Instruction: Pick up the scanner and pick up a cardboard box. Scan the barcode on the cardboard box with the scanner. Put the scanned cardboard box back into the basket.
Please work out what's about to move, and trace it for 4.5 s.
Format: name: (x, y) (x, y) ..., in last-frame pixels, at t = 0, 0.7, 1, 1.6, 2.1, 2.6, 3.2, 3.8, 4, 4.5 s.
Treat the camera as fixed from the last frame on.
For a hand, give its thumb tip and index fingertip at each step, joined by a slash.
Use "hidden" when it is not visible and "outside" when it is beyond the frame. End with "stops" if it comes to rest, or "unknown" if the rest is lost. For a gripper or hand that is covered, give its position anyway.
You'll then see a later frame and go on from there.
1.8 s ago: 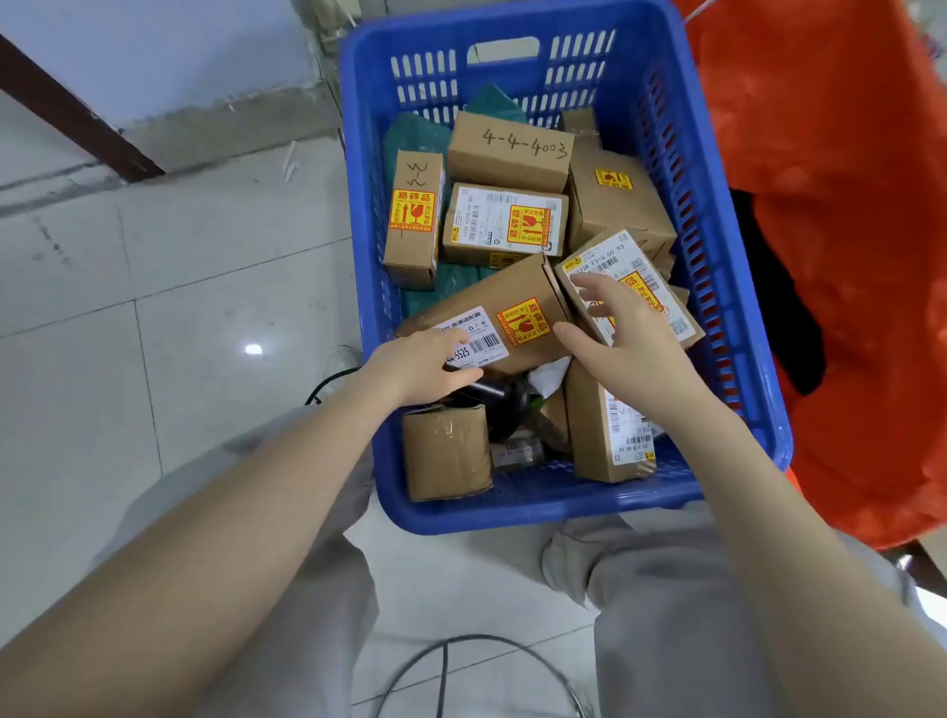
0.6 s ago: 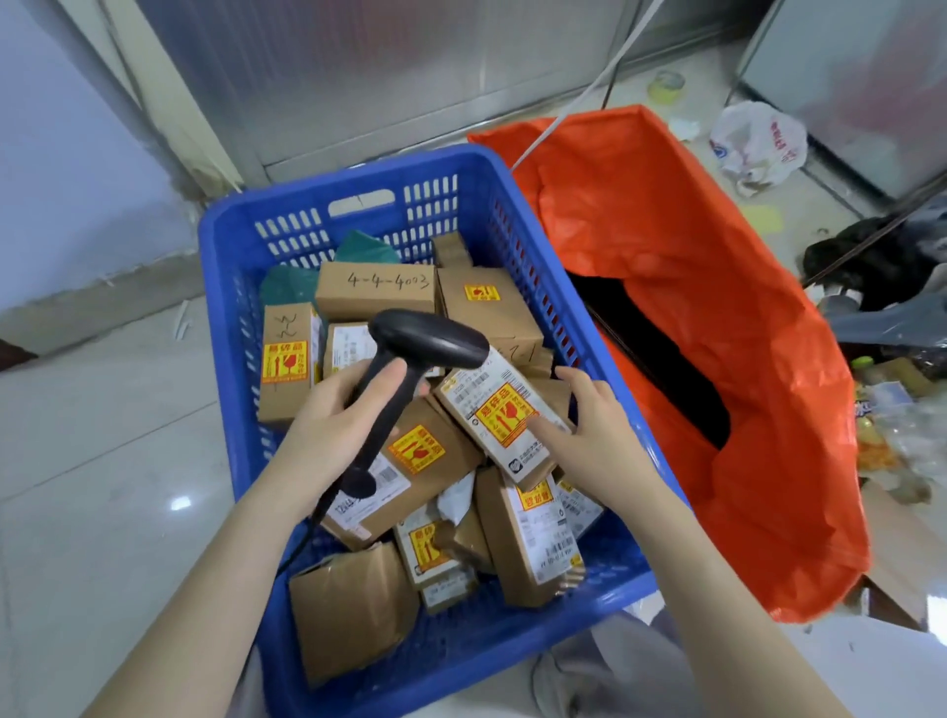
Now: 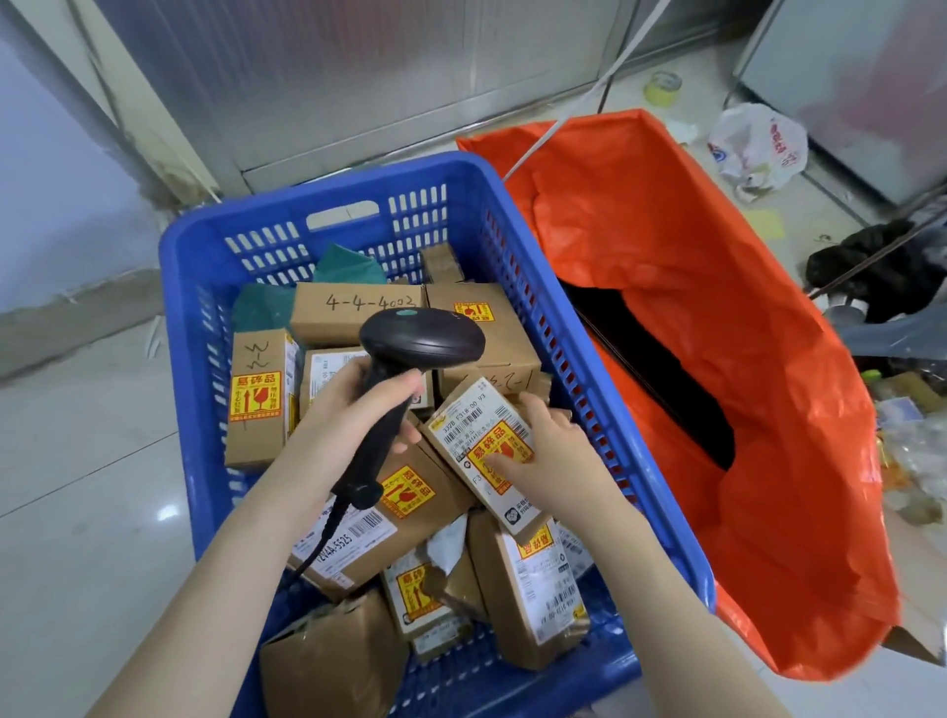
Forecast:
black handheld barcode scanner: (397, 378) (405, 370) (412, 376) (422, 381) (421, 388) (425, 391) (418, 391) (391, 393) (388, 394) (363, 396)
small cardboard box with shipping label: (491, 452) (545, 384) (550, 383) (559, 381) (552, 390) (552, 394) (546, 398) (500, 444) (501, 455) (501, 453)
left hand: (418, 374)/(417, 367) (458, 388)/(438, 371) (458, 371)/(450, 390) (460, 372)/(459, 392) (470, 380)/(459, 401) (469, 379)/(459, 418) (458, 377)/(455, 399) (429, 378)/(430, 379) (425, 379)/(427, 380) (398, 379)/(396, 381)
right hand: (482, 450)/(517, 385) (520, 394)/(570, 352) (527, 382)/(579, 359) (531, 379)/(595, 347) (527, 379)/(592, 359) (527, 384)/(592, 362) (518, 388)/(581, 354) (494, 434)/(526, 382) (494, 446)/(525, 388) (497, 439)/(517, 380)

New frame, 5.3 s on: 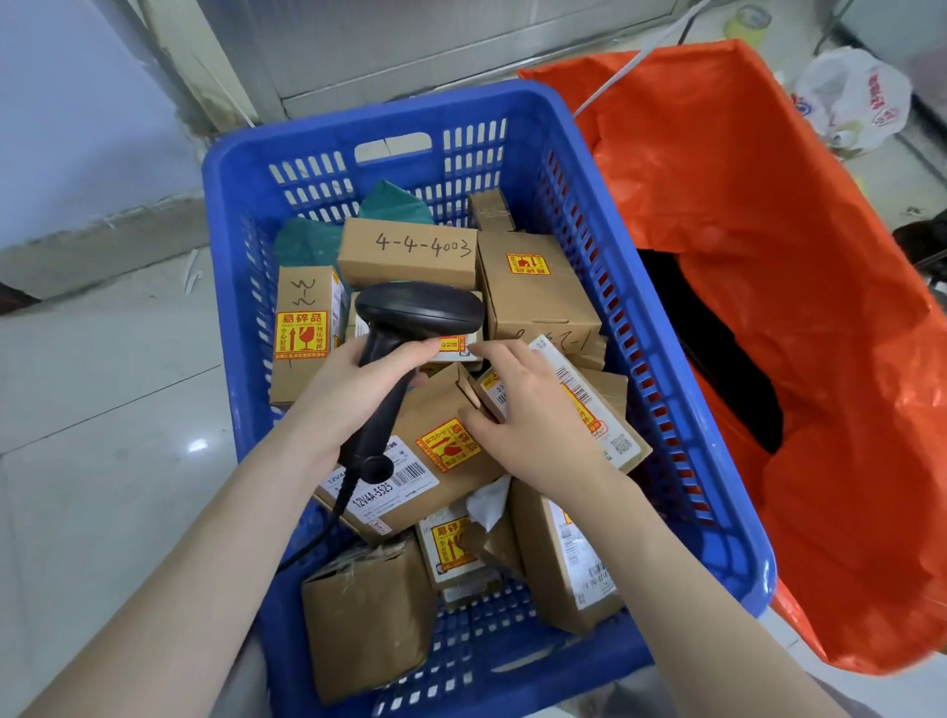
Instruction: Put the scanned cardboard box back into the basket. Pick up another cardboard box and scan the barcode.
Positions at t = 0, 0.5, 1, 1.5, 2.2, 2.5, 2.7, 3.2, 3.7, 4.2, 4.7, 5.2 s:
black handheld barcode scanner: (397, 352) (356, 341) (355, 318) (339, 285) (375, 283) (415, 302) (425, 306) (414, 304) (428, 310) (432, 316) (421, 320) (432, 328)
flat cardboard box labelled 12V4A-5525: (422, 454) (411, 452) (409, 443) (491, 307) (484, 290) (513, 306) (530, 321) (546, 265) (539, 338) (534, 332) (559, 297) (565, 295)
left hand: (442, 337)/(427, 338) (400, 325)/(396, 329) (402, 310)/(397, 304) (381, 266)/(380, 269) (428, 263)/(413, 260) (467, 298)/(457, 279) (470, 301)/(459, 284) (464, 297)/(453, 283) (474, 300)/(465, 295) (490, 303)/(477, 292) (458, 299)/(464, 316) (470, 313)/(467, 342)
right hand: (462, 399)/(464, 336) (427, 429)/(431, 343) (422, 425)/(432, 369) (543, 291)/(584, 287) (522, 362)/(530, 306) (539, 329)/(550, 290) (551, 316)/(583, 272) (596, 292)/(648, 250) (643, 242)/(625, 292) (579, 287)/(595, 269) (621, 256)/(632, 253) (630, 248)/(645, 252)

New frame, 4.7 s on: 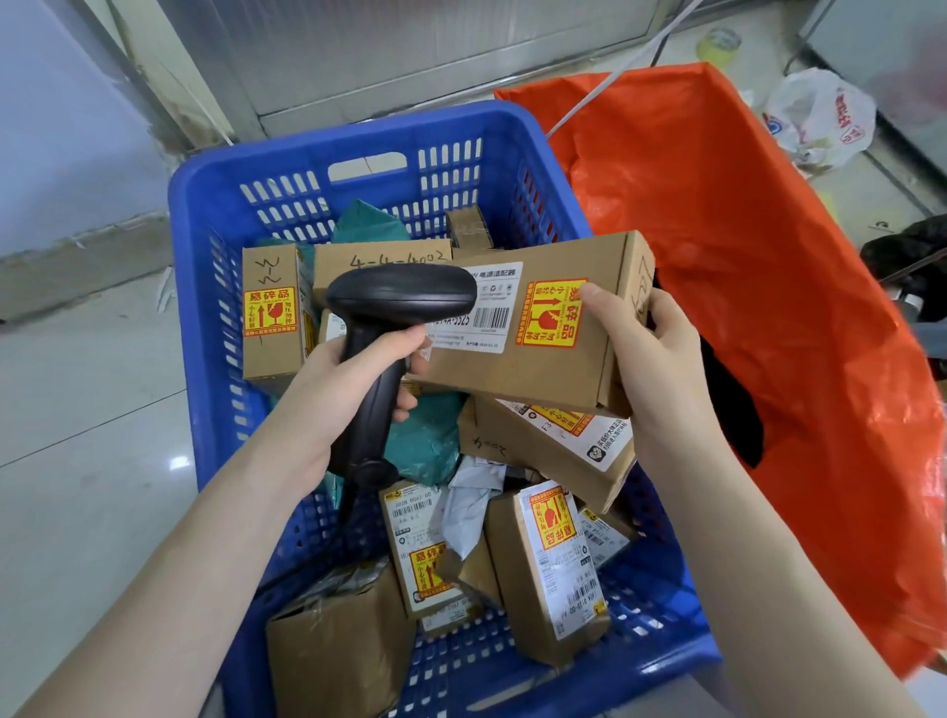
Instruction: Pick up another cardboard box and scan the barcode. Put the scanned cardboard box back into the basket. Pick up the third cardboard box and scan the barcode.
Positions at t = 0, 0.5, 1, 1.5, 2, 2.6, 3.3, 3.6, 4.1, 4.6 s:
black handheld barcode scanner: (385, 348) (396, 356) (389, 354) (386, 348) (323, 348) (304, 365) (289, 348) (278, 340) (289, 345) (268, 317)
flat cardboard box labelled 12V4A-5525: (528, 321) (534, 319) (532, 320) (527, 321) (448, 403) (409, 460) (399, 483) stops
cardboard box with two fragile stickers: (333, 329) (333, 329) (333, 329) (333, 329) (333, 329) (333, 329) (333, 329) (358, 345) (358, 357) (352, 303)
left hand: (423, 326)/(430, 343) (435, 341)/(433, 370) (432, 337)/(426, 371) (426, 332)/(427, 358) (366, 327)/(357, 330) (343, 347)/(338, 346) (334, 328)/(323, 328) (321, 326)/(313, 336) (324, 335)/(326, 339) (313, 298)/(309, 299)
right hand: (586, 282)/(597, 278) (594, 275)/(609, 278) (590, 277)/(607, 277) (586, 282)/(605, 273) (476, 348)/(495, 320) (412, 417)/(436, 366) (433, 371)/(459, 336) (400, 340)/(402, 287) (382, 383)/(384, 303) (356, 348)/(394, 263)

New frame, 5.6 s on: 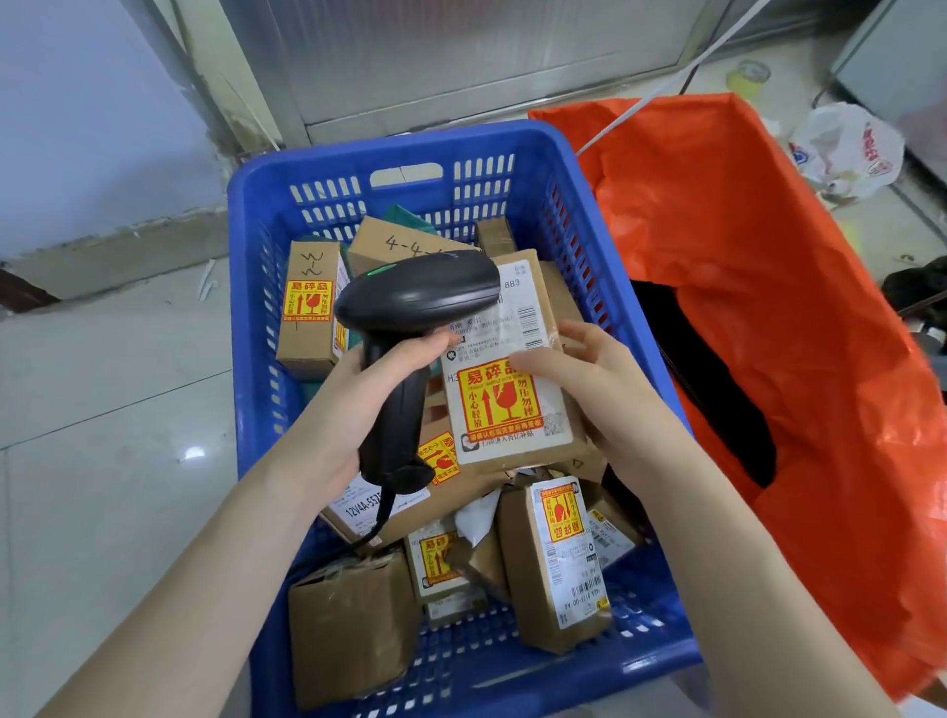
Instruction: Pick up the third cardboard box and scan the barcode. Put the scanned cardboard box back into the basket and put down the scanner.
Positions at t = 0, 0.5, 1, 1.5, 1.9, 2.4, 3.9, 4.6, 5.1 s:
black handheld barcode scanner: (404, 343) (396, 334) (398, 341) (398, 341) (400, 342) (401, 346) (370, 313) (293, 282) (306, 297)
cardboard box with two fragile stickers: (503, 363) (528, 337) (533, 333) (533, 333) (535, 332) (537, 330) (511, 299) (408, 297) (394, 357)
left hand: (455, 341)/(458, 330) (435, 321)/(445, 328) (437, 320)/(448, 338) (441, 323)/(440, 349) (443, 324)/(442, 354) (446, 328)/(443, 360) (409, 295)/(403, 299) (332, 267)/(327, 280) (339, 285)/(333, 301)
right hand: (504, 363)/(534, 325) (507, 356)/(551, 312) (511, 343)/(557, 307) (511, 341)/(556, 305) (513, 339)/(555, 305) (514, 338)/(561, 303) (501, 298)/(553, 266) (408, 295)/(413, 259) (391, 329)/(383, 304)

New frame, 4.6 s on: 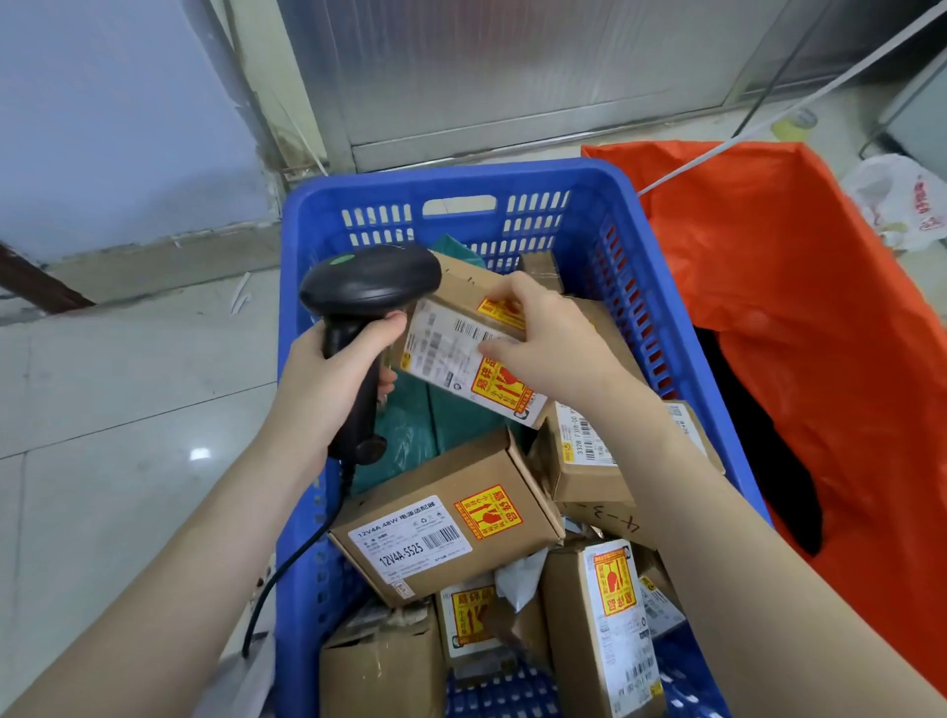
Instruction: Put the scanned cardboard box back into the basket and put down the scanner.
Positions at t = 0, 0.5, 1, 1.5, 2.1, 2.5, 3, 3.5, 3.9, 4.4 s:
black handheld barcode scanner: (361, 323) (370, 337) (377, 346) (415, 400) (567, 550) (569, 538) (567, 536) (558, 537) (561, 543) (572, 552)
cardboard box with two fragile stickers: (476, 343) (447, 400) (458, 390) (477, 400) stops
left hand: (403, 309)/(395, 322) (406, 327)/(396, 342) (412, 334)/(404, 352) (458, 400)/(429, 371) (587, 603)/(586, 555) (547, 609)/(538, 491) (517, 557)/(521, 502) (514, 565)/(506, 510) (513, 547)/(511, 495) (514, 526)/(515, 489)
right hand: (474, 340)/(480, 301) (445, 370)/(436, 341) (478, 368)/(463, 320) (560, 309)/(533, 276) (560, 578)/(571, 445) (608, 518)/(613, 499) (625, 513)/(627, 523) (610, 516)/(609, 521) (611, 529)/(617, 519) (616, 521)/(622, 495)

